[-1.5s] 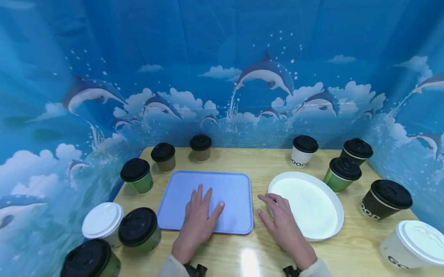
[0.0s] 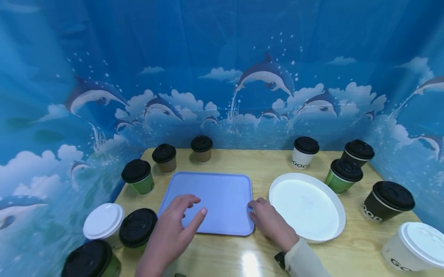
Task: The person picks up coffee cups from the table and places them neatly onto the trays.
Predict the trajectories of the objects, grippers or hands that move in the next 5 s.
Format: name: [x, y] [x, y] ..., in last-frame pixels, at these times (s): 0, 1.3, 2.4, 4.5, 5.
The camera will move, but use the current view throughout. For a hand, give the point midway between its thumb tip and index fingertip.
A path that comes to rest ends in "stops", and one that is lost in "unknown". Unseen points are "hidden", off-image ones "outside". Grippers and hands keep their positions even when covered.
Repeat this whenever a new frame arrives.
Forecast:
left hand: [206, 205] [167, 207] [121, 236] unknown

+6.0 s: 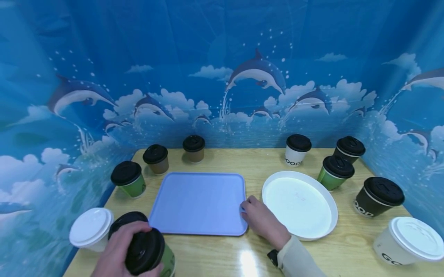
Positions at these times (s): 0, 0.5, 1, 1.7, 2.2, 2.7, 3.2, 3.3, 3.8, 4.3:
green coffee cup with black lid: [150, 255] [175, 231] [187, 219] [196, 205] [198, 195] [193, 189] [186, 184] [186, 184] [189, 180] [186, 179]
left hand: [158, 246] [181, 222] [190, 211] [199, 197] [200, 186] [194, 179] [187, 174] [187, 174] [190, 171] [187, 169]

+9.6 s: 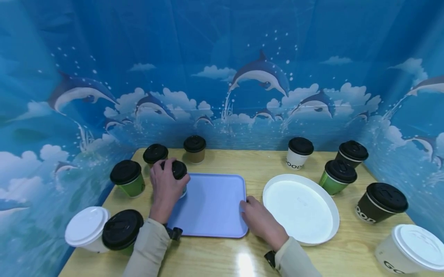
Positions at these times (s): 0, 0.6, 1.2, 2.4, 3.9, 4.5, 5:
green coffee cup with black lid: [178, 178] [175, 178] [172, 177] [171, 175] stops

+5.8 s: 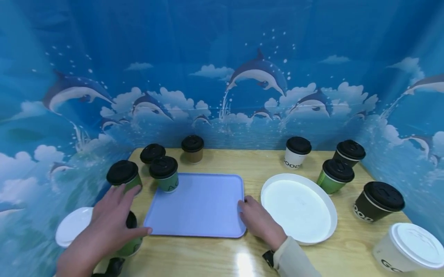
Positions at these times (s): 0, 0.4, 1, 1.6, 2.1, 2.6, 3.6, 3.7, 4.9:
green coffee cup with black lid: [126, 235] [126, 235] [124, 234] [126, 231] [127, 233] [130, 229] [142, 197] [144, 196] [180, 197]
left hand: [146, 207] [136, 218] [131, 226] [133, 224] [135, 222] [136, 217] [146, 185] [147, 185] [184, 185]

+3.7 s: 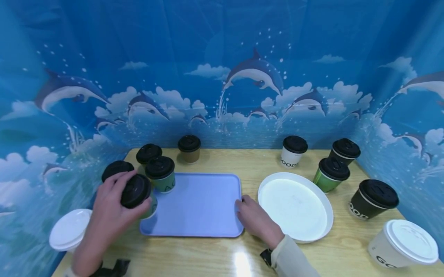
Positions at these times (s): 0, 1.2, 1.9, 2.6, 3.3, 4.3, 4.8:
green coffee cup with black lid: [139, 196] [175, 197] [172, 195] [168, 202] [165, 209] stops
left hand: [143, 185] [180, 185] [178, 184] [174, 192] [172, 199] stops

